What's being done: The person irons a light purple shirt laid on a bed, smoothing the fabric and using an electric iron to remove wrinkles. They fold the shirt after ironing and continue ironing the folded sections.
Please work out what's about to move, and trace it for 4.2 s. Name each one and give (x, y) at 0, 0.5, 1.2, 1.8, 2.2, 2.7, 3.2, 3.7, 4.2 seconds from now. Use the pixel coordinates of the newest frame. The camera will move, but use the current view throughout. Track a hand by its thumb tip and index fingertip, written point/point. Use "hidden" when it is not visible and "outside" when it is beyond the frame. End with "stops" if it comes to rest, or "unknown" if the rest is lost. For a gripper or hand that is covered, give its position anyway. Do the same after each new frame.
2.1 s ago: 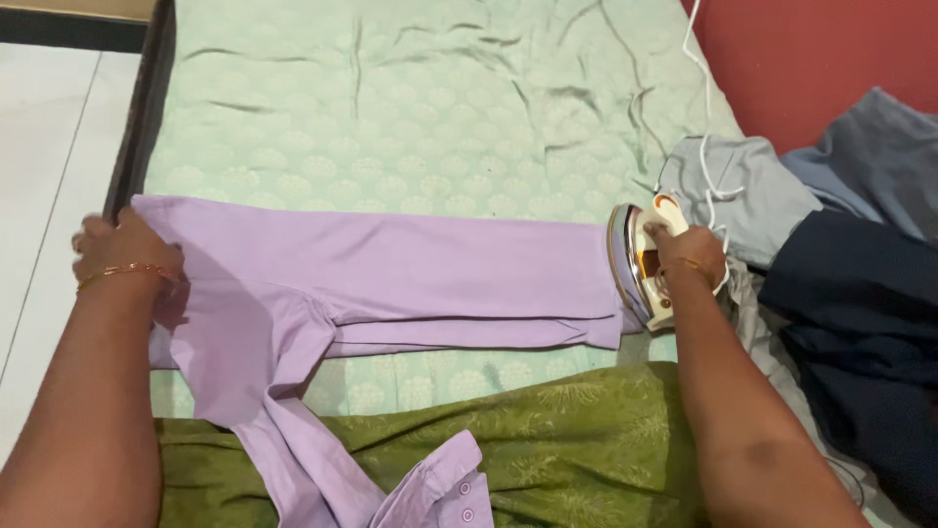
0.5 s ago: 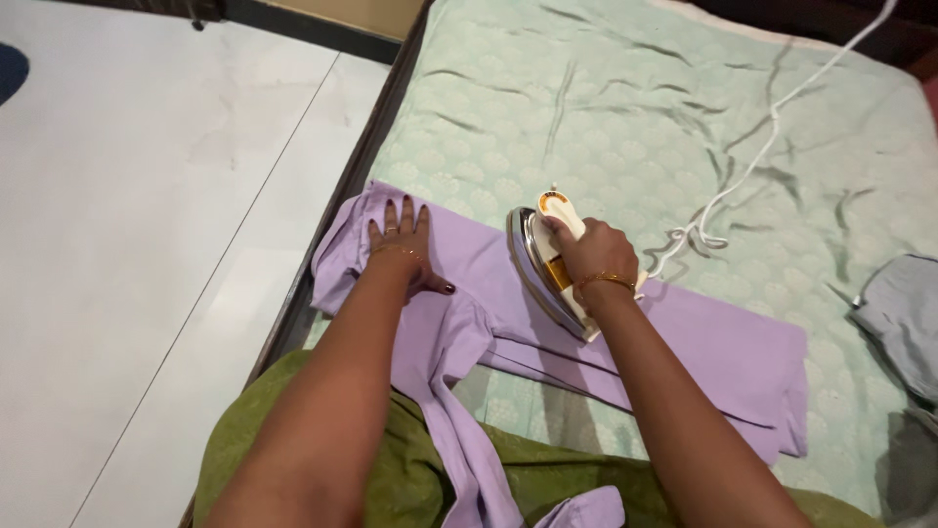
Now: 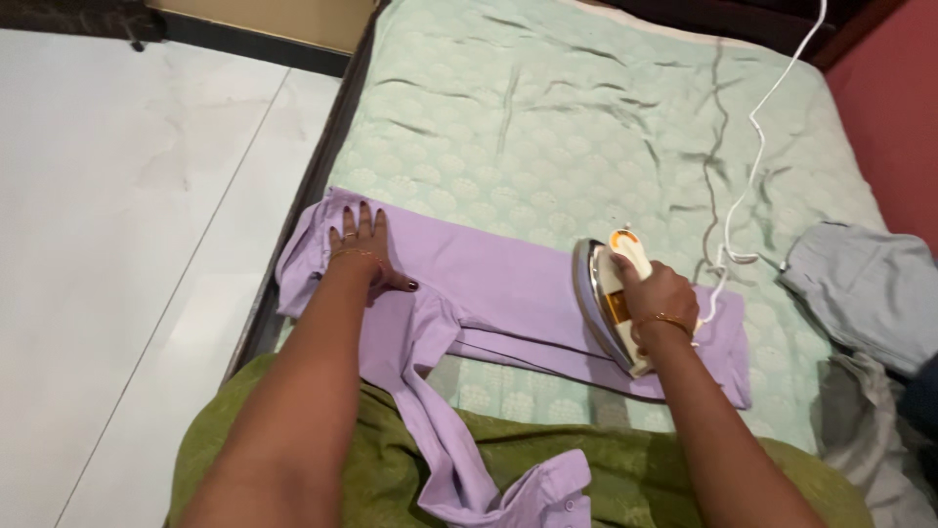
cream electric iron: (620, 301) (718, 335) (763, 346) (560, 298) (458, 259) (450, 229) (515, 288) (652, 325) (800, 329)
light purple shirt: (484, 298) (484, 298) (484, 298) (492, 308) (501, 307) (498, 305) (506, 314) stops
left hand: (413, 295)/(375, 207) (407, 293)/(372, 206) (403, 294)/(373, 206) (327, 218)/(319, 214) (317, 206)/(320, 211) (323, 207)/(328, 211) (415, 306)/(382, 266) (406, 327)/(380, 235) (441, 364)/(435, 325)
right hand: (614, 256)/(642, 284) (739, 287)/(765, 318) (791, 296)/(800, 325) (557, 268)/(573, 267) (430, 230)/(455, 223) (406, 174)/(440, 196) (497, 265)/(520, 268) (690, 299)/(708, 317) (884, 312)/(899, 337)

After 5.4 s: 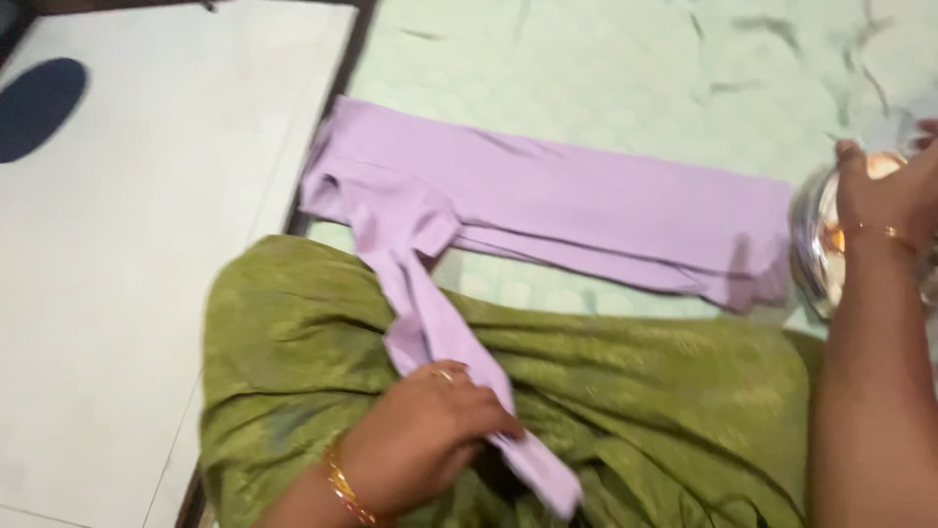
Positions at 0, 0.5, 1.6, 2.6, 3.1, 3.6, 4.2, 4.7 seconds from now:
cream electric iron: hidden (846, 235) (846, 235) (857, 231) (823, 238) (650, 226) (450, 211) (432, 205)
light purple shirt: (506, 205) (499, 235) (500, 123) (520, 213) (521, 206) (498, 201) (531, 218) (525, 210)
left hand: (481, 444)/(515, 434) (493, 448)/(532, 455) (381, 97)/(366, 87) (385, 232)/(396, 222) (346, 141)/(327, 185) (338, 185)/(318, 198) (335, 195)/(325, 200) (297, 154)/(291, 147)

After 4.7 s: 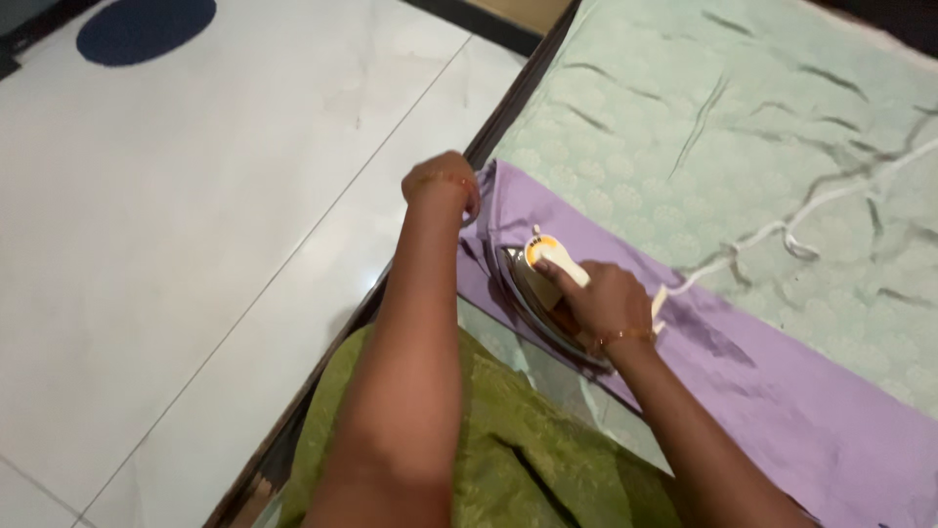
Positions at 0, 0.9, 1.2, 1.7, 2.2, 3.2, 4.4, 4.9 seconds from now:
cream electric iron: (557, 296) (540, 296) (580, 334) (670, 382) (650, 321) (735, 401) (813, 501) (864, 455)
light purple shirt: (682, 367) (678, 356) (708, 369) (643, 324) (581, 308) (637, 329) (682, 360) (682, 360)
left hand: (466, 211)/(459, 198) (490, 202)/(484, 194) (501, 227)/(520, 228) (497, 278)/(505, 287) (503, 279)/(509, 282) (566, 323)/(577, 306) (639, 411)/(661, 349) (667, 399)/(686, 329)
right hand: (539, 265)/(570, 296) (524, 262)/(545, 291) (562, 321)/(590, 327) (657, 384)/(681, 362) (643, 256)/(660, 301) (714, 381)/(747, 391) (796, 506)/(805, 474) (832, 406)/(856, 428)

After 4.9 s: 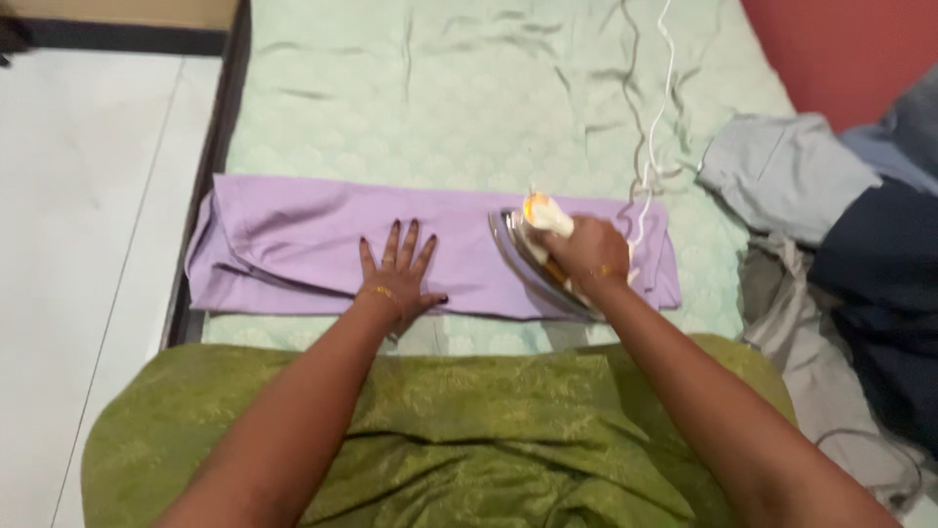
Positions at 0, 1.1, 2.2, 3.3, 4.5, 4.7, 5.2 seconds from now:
cream electric iron: (551, 257) (656, 304) (665, 291) (588, 235) (566, 289) (540, 265) (527, 276)
left hand: (445, 295)/(434, 235) (446, 324)/(428, 246) (424, 316)/(396, 252) (421, 320)/(393, 251) (399, 322)/(377, 240) (393, 321)/(371, 237) (340, 303)/(342, 254)
right hand: (532, 235)/(561, 242) (670, 309)/(664, 283) (664, 279)/(677, 276) (571, 205)/(603, 221) (564, 281)/(574, 275) (522, 252)/(549, 252) (521, 275)/(530, 265)

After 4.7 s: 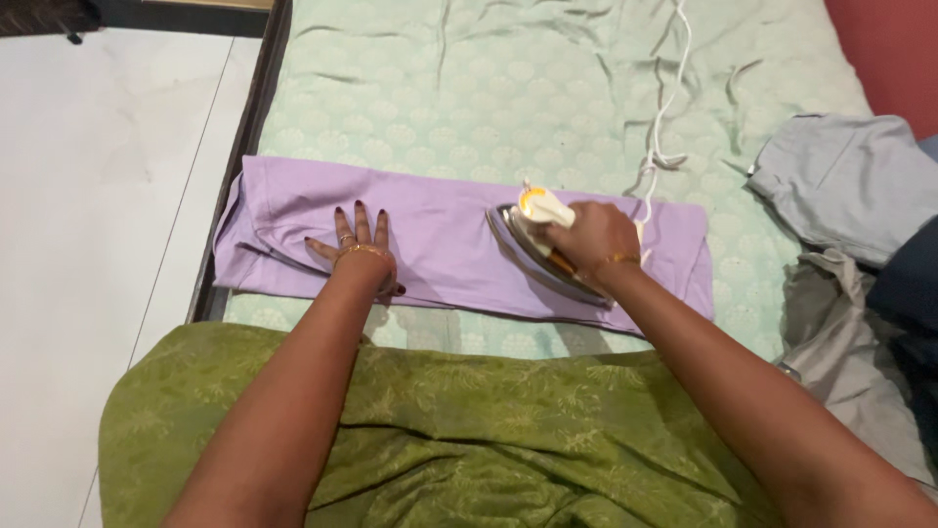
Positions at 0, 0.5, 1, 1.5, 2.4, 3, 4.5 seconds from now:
cream electric iron: (551, 246) (535, 258) (505, 290) (511, 256) (451, 267) (625, 316) (780, 256)
light purple shirt: (457, 246) (457, 246) (451, 246) (459, 240) (459, 240) (459, 240) (506, 259)
left hand: (400, 296)/(382, 211) (348, 276)/(352, 227) (330, 237)/(338, 205) (329, 226)/(331, 182) (390, 199)/(409, 177) (456, 265)/(445, 209) (611, 309)/(626, 300)
right hand: (533, 232)/(563, 233) (533, 256)/(543, 246) (522, 295)/(522, 271) (527, 256)/(535, 240) (472, 279)/(478, 263) (643, 330)/(642, 307) (766, 221)/(806, 229)

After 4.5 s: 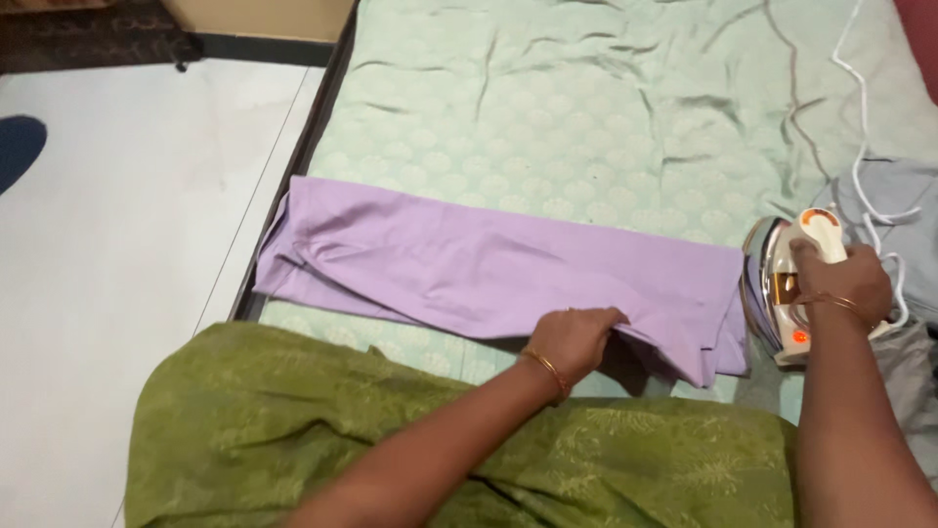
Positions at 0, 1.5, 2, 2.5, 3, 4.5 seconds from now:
cream electric iron: (797, 285) (749, 314) (749, 314) (754, 263) (655, 209) (389, 261)
light purple shirt: (506, 274) (336, 390) (403, 323) (452, 269) (441, 264) (397, 279)
left hand: (601, 330)/(620, 322) outside (291, 366)/(323, 343) (321, 276)/(300, 289) (313, 273)/(291, 290) (287, 251)/(278, 257)
right hand: (790, 248)/(838, 258) outside (717, 201)/(754, 183) (761, 231)/(799, 242) (703, 189)/(735, 195) (431, 254)/(450, 236)

